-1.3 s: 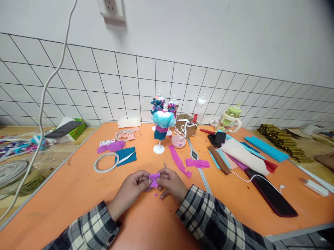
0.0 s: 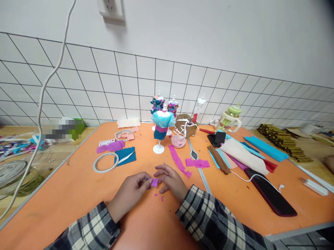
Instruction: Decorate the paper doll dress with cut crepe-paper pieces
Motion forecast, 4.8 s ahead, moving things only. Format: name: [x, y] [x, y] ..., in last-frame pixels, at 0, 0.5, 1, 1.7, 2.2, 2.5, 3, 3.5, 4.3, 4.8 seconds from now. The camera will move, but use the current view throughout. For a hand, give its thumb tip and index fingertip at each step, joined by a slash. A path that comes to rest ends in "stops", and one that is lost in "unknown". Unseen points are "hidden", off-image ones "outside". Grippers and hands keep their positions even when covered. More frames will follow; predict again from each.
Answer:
small folded purple crepe-paper piece: [154, 183] [155, 181] [154, 177] [155, 174] [151, 173] [145, 165] [149, 165] [149, 166] [154, 172] [155, 171]
small metal scissors: [165, 166] [165, 166] [165, 166] [165, 166] [165, 166] [167, 172] [167, 174] [169, 174] [160, 189] [160, 190]
left hand: [154, 180]/[151, 187] [152, 183]/[153, 186] [151, 179]/[152, 183] [154, 179]/[155, 171] [151, 174]/[152, 173] [146, 166]/[145, 168] [149, 166]/[149, 166] [149, 167]/[149, 165] [156, 175]/[154, 172] [156, 174]/[154, 172]
right hand: [159, 180]/[155, 173] [156, 179]/[156, 177] [155, 180]/[156, 174] [157, 174]/[158, 176] [156, 174]/[158, 173] [170, 172]/[171, 169] [175, 179]/[172, 180] [168, 176]/[167, 173] [154, 199]/[160, 195] [154, 199]/[161, 196]

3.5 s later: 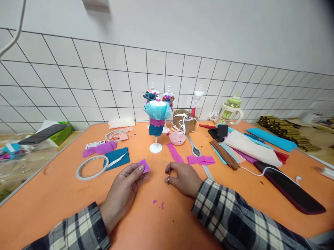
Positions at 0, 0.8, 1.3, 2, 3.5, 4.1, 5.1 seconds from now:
small folded purple crepe-paper piece: [144, 167] [150, 173] [151, 172] [151, 172] stops
small metal scissors: [169, 174] [158, 194] [158, 195] [159, 191] [160, 191] [160, 190] [174, 171]
left hand: [144, 167]/[143, 165] [152, 176]/[150, 173] [152, 174]/[150, 173] [151, 173]/[150, 173] [153, 175]/[150, 174] stops
right hand: [168, 178]/[166, 174] [151, 208]/[159, 201] [151, 207]/[160, 203] [153, 209]/[158, 206] [152, 208]/[160, 205] [154, 208]/[161, 205] [161, 183]/[167, 178]

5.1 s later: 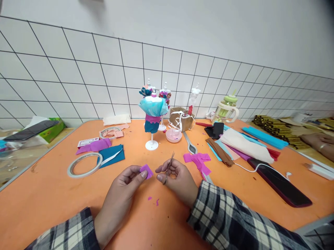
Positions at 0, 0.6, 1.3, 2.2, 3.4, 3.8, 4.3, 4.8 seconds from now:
small folded purple crepe-paper piece: [147, 172] [153, 176] [145, 171] [147, 173] [146, 173] [147, 174] stops
small metal scissors: [169, 167] [166, 174] [156, 186] [157, 189] stops
left hand: [146, 172]/[145, 172] [154, 180]/[152, 168] [149, 173]/[150, 174] [150, 175]/[151, 176] [151, 174]/[151, 176] [151, 175]/[152, 177] stops
right hand: [155, 180]/[162, 174] [157, 182]/[163, 178] [148, 205]/[157, 196] [147, 207]/[158, 200] [148, 204]/[155, 200] [146, 209]/[155, 201] [148, 208]/[155, 202] [149, 207]/[155, 201]

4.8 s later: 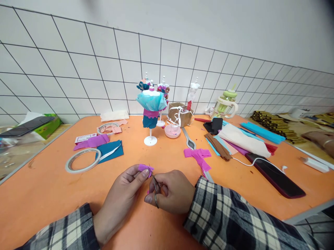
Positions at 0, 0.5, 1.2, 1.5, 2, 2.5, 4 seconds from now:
small metal scissors: [155, 183] [155, 182] [155, 182] [154, 184] [163, 168] [164, 167] [166, 167]
right hand: [147, 200]/[153, 194] [145, 200]/[152, 194] [146, 199]/[152, 193] [144, 202]/[149, 190] [152, 174]/[154, 168] [150, 176]/[154, 174] [154, 174]/[153, 162]

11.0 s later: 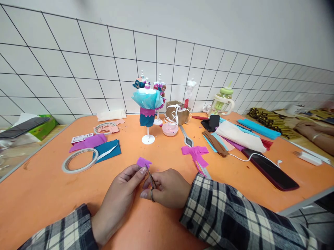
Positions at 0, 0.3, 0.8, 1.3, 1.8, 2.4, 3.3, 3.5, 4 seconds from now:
left hand: [148, 170]/[149, 175] [148, 169]/[148, 175] [136, 163]/[142, 153] [142, 166]/[146, 165] [145, 169]/[147, 168] [147, 168]/[148, 170] stops
right hand: [139, 197]/[147, 190] [138, 197]/[146, 188] [144, 190]/[149, 186] [144, 193]/[150, 187] [143, 194]/[150, 186] [141, 198]/[147, 188] stops

